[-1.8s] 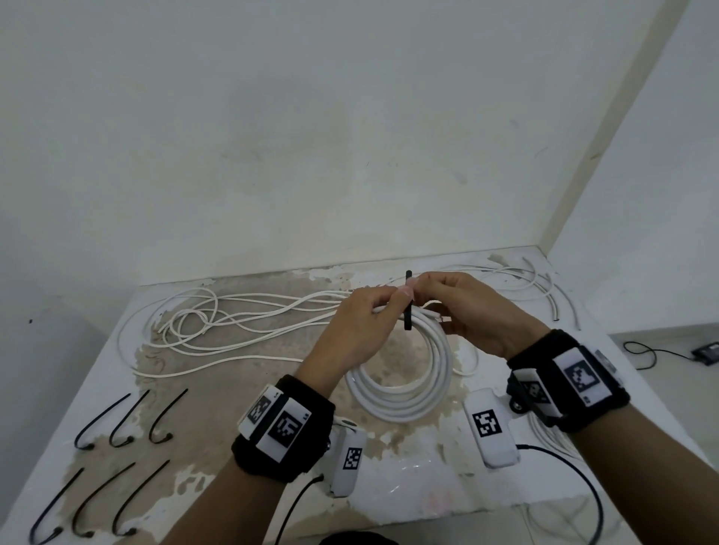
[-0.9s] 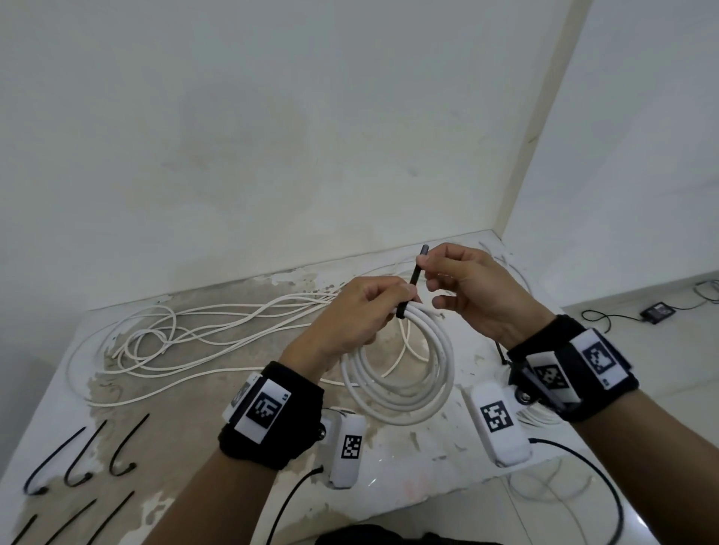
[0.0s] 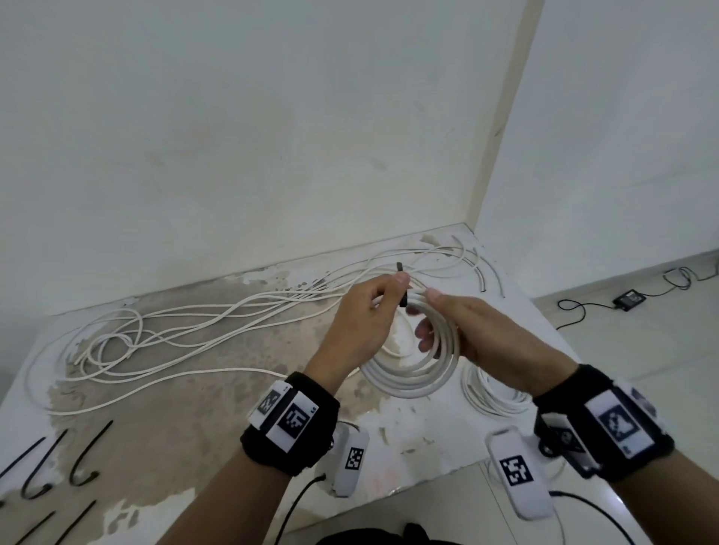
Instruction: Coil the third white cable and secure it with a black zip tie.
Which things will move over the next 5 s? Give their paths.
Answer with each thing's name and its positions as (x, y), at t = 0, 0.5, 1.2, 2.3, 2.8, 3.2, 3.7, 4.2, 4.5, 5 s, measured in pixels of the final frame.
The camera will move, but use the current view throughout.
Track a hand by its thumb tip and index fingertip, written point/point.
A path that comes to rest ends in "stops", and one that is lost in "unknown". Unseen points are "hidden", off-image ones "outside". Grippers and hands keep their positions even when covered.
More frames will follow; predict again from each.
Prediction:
coiled white cable: (413, 351) (402, 309) (412, 329) (421, 328) (428, 330) (433, 329) (436, 317) (457, 326) (470, 337) (510, 365)
black zip tie: (402, 284) (417, 262) (407, 265) (422, 248) (424, 267) (429, 266) (411, 256) (457, 276) (461, 291) (485, 329)
left hand: (404, 272)/(409, 304) (393, 269)/(406, 290) (380, 272)/(383, 276) (421, 264)/(421, 285) (428, 275)/(426, 290) (428, 268)/(424, 289) (399, 268)/(410, 278) (411, 301)/(427, 299) (427, 311)/(453, 322) (461, 357)/(456, 357)
right hand: (425, 292)/(407, 315) (404, 327)/(377, 297) (402, 266)/(398, 269) (422, 252)/(415, 272) (424, 258)/(428, 278) (431, 253)/(432, 272) (460, 284)/(450, 294) (473, 329)/(472, 304) (493, 326)/(487, 320) (527, 345)/(524, 345)

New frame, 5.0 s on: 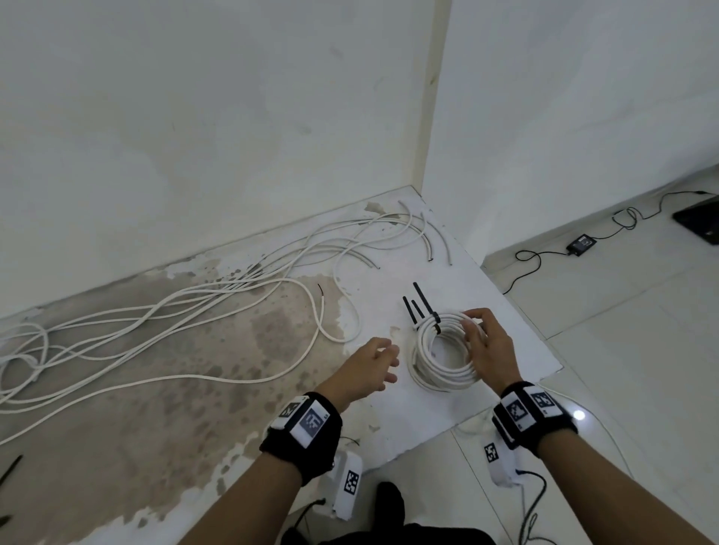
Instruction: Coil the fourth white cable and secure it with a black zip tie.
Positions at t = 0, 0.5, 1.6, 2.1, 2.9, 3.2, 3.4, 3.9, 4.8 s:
coiled white cable: (448, 345) (437, 348) (434, 354) stops
long white cable: (169, 365) (169, 365) (167, 323) (72, 385) outside outside outside outside outside
left hand: (396, 344)/(394, 341) (353, 350)/(355, 349) (310, 352)/(306, 355) (267, 351)/(285, 362) (46, 302)/(87, 291) (90, 341)/(125, 363) (123, 346)/(162, 356) (76, 329)/(112, 312) outside
right hand: (467, 320)/(465, 320) (418, 359)/(444, 323) (416, 356)/(447, 328) (353, 343)/(361, 327) (246, 396)/(261, 418) (230, 328)/(252, 331) (167, 284)/(193, 289) (97, 332)/(90, 345) (145, 357)/(169, 360)

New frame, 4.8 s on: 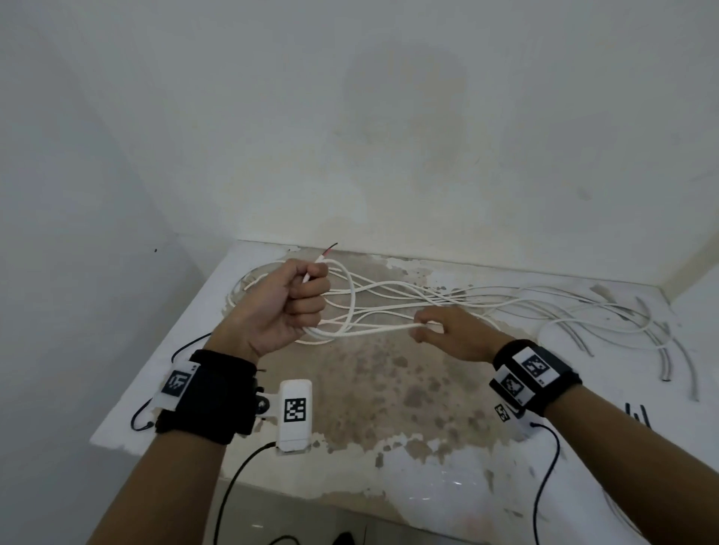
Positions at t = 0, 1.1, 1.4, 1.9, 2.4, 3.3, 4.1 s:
long white cable: (348, 320) (353, 385) (343, 371) (370, 352) (395, 350) (386, 417) (409, 295)
left hand: (315, 268)/(308, 274) (337, 337)/(353, 360) (349, 335)/(376, 343) (364, 273)/(382, 285) (374, 277)/(386, 294) (310, 355)/(309, 359) (397, 234)/(389, 241)
right hand: (411, 329)/(420, 340) (406, 344)/(425, 356) (370, 340)/(359, 350) (410, 314)/(396, 304) (432, 292)/(435, 316) (491, 304)/(507, 325) (419, 246)/(442, 252)

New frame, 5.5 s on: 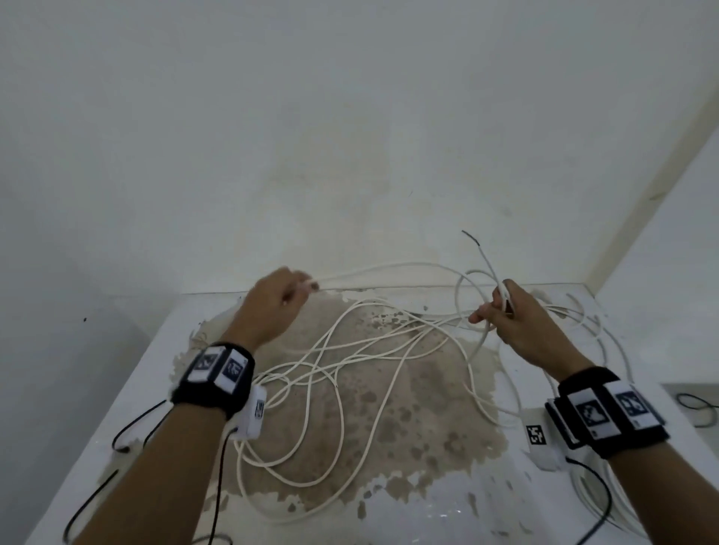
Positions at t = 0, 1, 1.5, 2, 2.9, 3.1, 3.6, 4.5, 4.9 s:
long white cable: (416, 265) (405, 323) (372, 359) (390, 331) (384, 350) (378, 337) (340, 341) (356, 327) (333, 345)
left hand: (309, 290)/(315, 295) (386, 272)/(397, 283) (374, 302)/(391, 313) (382, 292)/(408, 292) (386, 319)/(412, 329) (373, 301)/(397, 300) (336, 292)/(356, 289) (342, 288)/(367, 285) (337, 302)/(365, 299)
right hand: (483, 309)/(501, 315) (425, 334)/(410, 323) (477, 350)/(499, 372) (407, 338)/(396, 352) (417, 309)/(404, 321) (394, 345)/(382, 371) (419, 407)/(427, 435) (388, 403)/(372, 430) (439, 381)/(473, 407)

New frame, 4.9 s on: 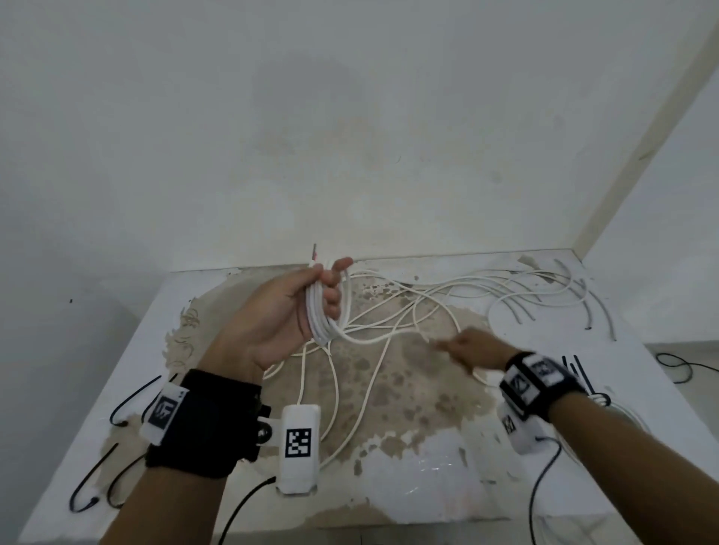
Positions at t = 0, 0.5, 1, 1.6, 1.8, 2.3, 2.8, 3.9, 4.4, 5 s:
long white cable: (324, 311) (367, 335) (376, 315) (389, 320) (386, 317) (394, 324) (363, 325) (341, 378) (374, 326) (375, 384)
left hand: (325, 265)/(354, 262) (376, 308)/(398, 311) (369, 285)/(392, 279) (379, 286)/(397, 278) (380, 279)/(398, 274) (382, 280)/(412, 276) (360, 279)/(376, 269) (373, 348)/(393, 355) (387, 300)/(398, 279) (418, 365)/(434, 365)
right hand: (430, 344)/(463, 366) (418, 265)/(404, 277) (403, 345)/(389, 350) (400, 303)/(394, 284) (400, 307)/(408, 276) (407, 311)/(370, 326) (412, 340)/(399, 369) (412, 296)/(422, 313) (407, 357)/(388, 368) (425, 335)/(449, 349)

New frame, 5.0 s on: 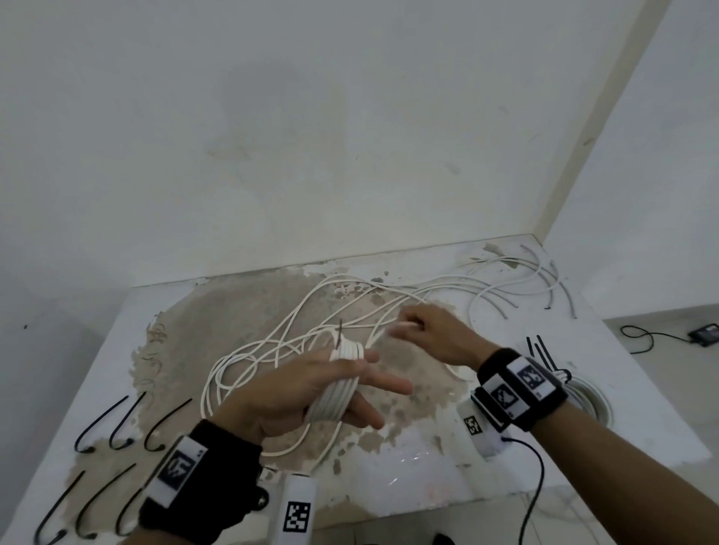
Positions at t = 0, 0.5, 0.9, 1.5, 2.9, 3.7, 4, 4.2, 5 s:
long white cable: (337, 382) (334, 334) (337, 365) (347, 333) (384, 336) (392, 354) (387, 353) (388, 348) (365, 333)
left hand: (373, 360)/(391, 358) (339, 296)/(365, 286) (370, 334)/(401, 333) (343, 293)/(362, 286) (379, 310)/(374, 328) (402, 310)/(383, 350) (368, 293)/(365, 340) (356, 291)/(361, 337) (326, 281)/(340, 315)
right hand: (387, 329)/(411, 341) (375, 353)/(356, 368) (401, 356)/(410, 366) (389, 350)/(373, 343) (389, 324)/(380, 316) (393, 326)/(390, 341) (385, 330)/(383, 334) (389, 321)/(386, 330) (371, 382)/(387, 370)

